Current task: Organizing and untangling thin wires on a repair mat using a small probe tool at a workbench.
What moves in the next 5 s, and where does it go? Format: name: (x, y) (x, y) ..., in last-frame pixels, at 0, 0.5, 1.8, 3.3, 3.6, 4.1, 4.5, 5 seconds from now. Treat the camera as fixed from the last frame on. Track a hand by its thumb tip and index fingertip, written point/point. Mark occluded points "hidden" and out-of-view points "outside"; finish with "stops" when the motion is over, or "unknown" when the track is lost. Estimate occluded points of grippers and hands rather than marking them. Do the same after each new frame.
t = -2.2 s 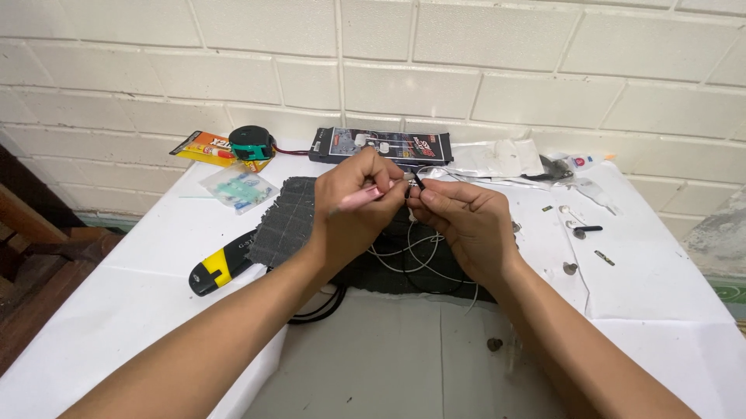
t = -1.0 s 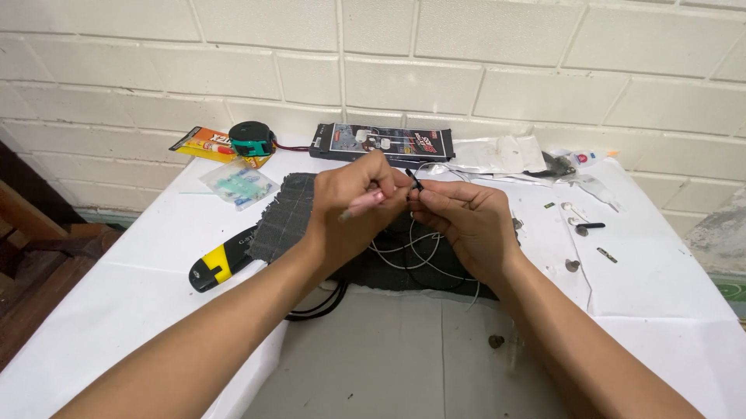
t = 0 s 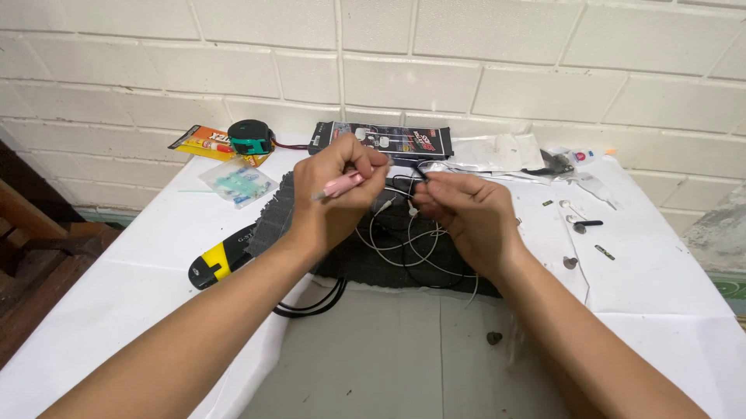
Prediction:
pink probe tool: (342, 185) (340, 167) (357, 184) (368, 199) (371, 201) (364, 188) (368, 195) (371, 200)
left hand: (383, 164)/(368, 177) (395, 150)/(368, 186) (414, 197)/(392, 190) (398, 189)/(385, 201) (404, 197)/(393, 206) (404, 188)/(389, 194) stops
right hand: (434, 185)/(429, 175) (435, 187)/(430, 172) (425, 188)/(421, 186) (414, 203)/(419, 181) (421, 201)/(424, 179) stops

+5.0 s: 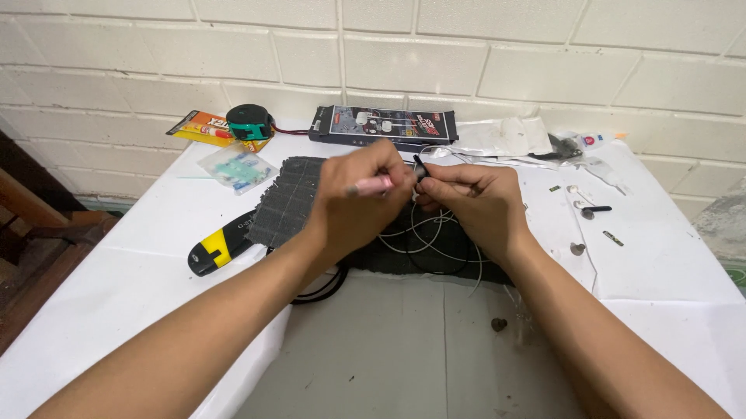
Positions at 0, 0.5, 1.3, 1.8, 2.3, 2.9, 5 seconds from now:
pink probe tool: (372, 185) (347, 170) (345, 201) (345, 201) (352, 192) (421, 157) (489, 115)
black earbud piece: (421, 166) (454, 136) (519, 132) hidden hidden (457, 151) (527, 115)
left hand: (406, 171)/(393, 183) (364, 161)/(361, 156) (372, 265)/(416, 281) (374, 238)/(416, 223) (384, 209)/(418, 166) (382, 178)/(397, 155) unknown
right hand: (426, 183)/(427, 168) (457, 149)/(459, 134) (526, 150)/(515, 144) (426, 183)/(422, 173) (387, 214)/(388, 211) (463, 157)/(454, 161) (547, 123)/(530, 120)

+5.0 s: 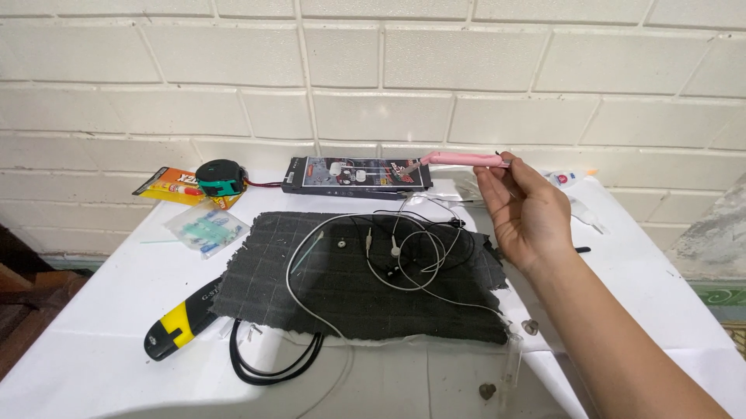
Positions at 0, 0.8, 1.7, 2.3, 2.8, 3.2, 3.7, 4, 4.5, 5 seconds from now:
pink probe tool: (460, 159) (421, 202) (408, 203) (423, 218) (423, 221) (428, 227) (419, 218) (421, 221) stops
black earbud piece: (499, 155) (452, 172) (442, 196) (439, 209) (440, 210) (443, 207) (437, 220) (438, 224) stops
right hand: (519, 162)/(503, 159) (464, 189)/(455, 177) (445, 214)/(446, 191) (441, 229)/(434, 195) (439, 232)/(436, 197) (441, 229)/(439, 195) (437, 239)/(433, 204) stops

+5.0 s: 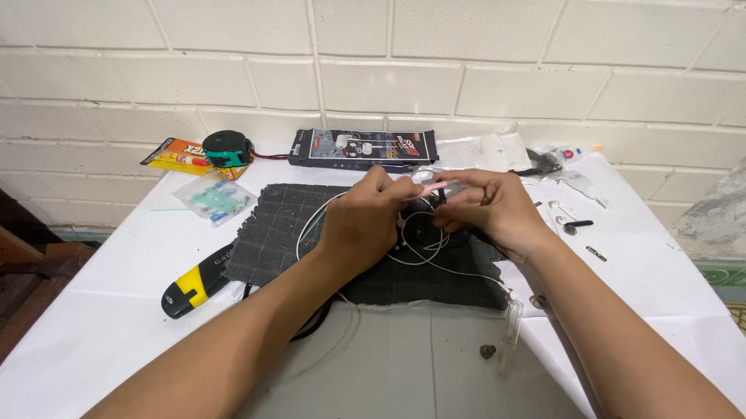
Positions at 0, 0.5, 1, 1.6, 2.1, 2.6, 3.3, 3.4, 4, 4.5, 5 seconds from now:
pink probe tool: (427, 189) (428, 203) (428, 203) (427, 204) (426, 201) (426, 200) (430, 209) stops
left hand: (400, 200)/(406, 204) (411, 205)/(411, 207) (422, 205)/(415, 204) (418, 205)/(414, 206) (419, 203)/(415, 204) (417, 203)/(414, 202) (420, 211)/(415, 209) stops
right hand: (439, 209)/(438, 177) (443, 211)/(440, 177) (442, 215)/(435, 181) (442, 216)/(436, 184) (443, 219)/(434, 181) (443, 223)/(434, 183) (443, 221)/(438, 185) (443, 220)/(437, 185) (443, 227)/(436, 184) (440, 217)/(432, 188) (441, 216)/(433, 189)

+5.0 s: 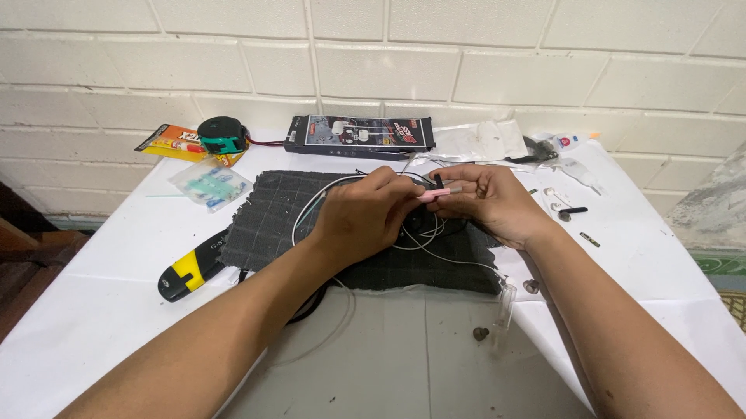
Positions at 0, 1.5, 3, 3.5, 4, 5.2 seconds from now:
pink probe tool: (427, 196) (428, 195) (423, 192) (426, 194) (413, 188) (355, 159)
left hand: (416, 196)/(410, 197) (418, 197)/(413, 196) (418, 192)/(405, 194) (418, 193)/(410, 197) (409, 184)/(397, 189) (363, 140)/(353, 153)

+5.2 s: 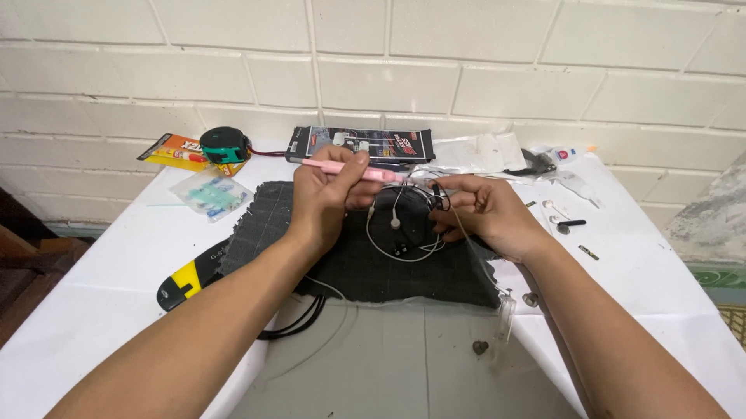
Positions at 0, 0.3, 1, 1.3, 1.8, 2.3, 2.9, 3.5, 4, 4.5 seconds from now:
pink probe tool: (356, 171) (341, 171) (365, 176) (351, 174) (356, 173) (366, 184) (371, 187) (370, 180) (374, 184) (375, 184)
black earbud piece: (438, 192) (444, 188) (465, 170) (498, 150) (429, 193) (438, 183) (440, 182) (440, 181) (446, 192) (450, 196)
left hand: (364, 153)/(354, 166) (328, 137)/(335, 160) (372, 174)/(377, 167) (355, 157)/(364, 167) (370, 156)/(366, 166) (383, 187)/(385, 177) (393, 184)/(394, 177) (387, 179)/(392, 172) (391, 184)/(396, 177) (391, 179)/(395, 175)
right hand: (438, 218)/(432, 185) (441, 210)/(438, 177) (463, 187)/(472, 152) (481, 169)/(506, 135) (418, 209)/(428, 171) (432, 204)/(443, 168) (436, 206)/(443, 169) (437, 205)/(442, 168) (437, 201)/(443, 181) (436, 206)/(438, 185)

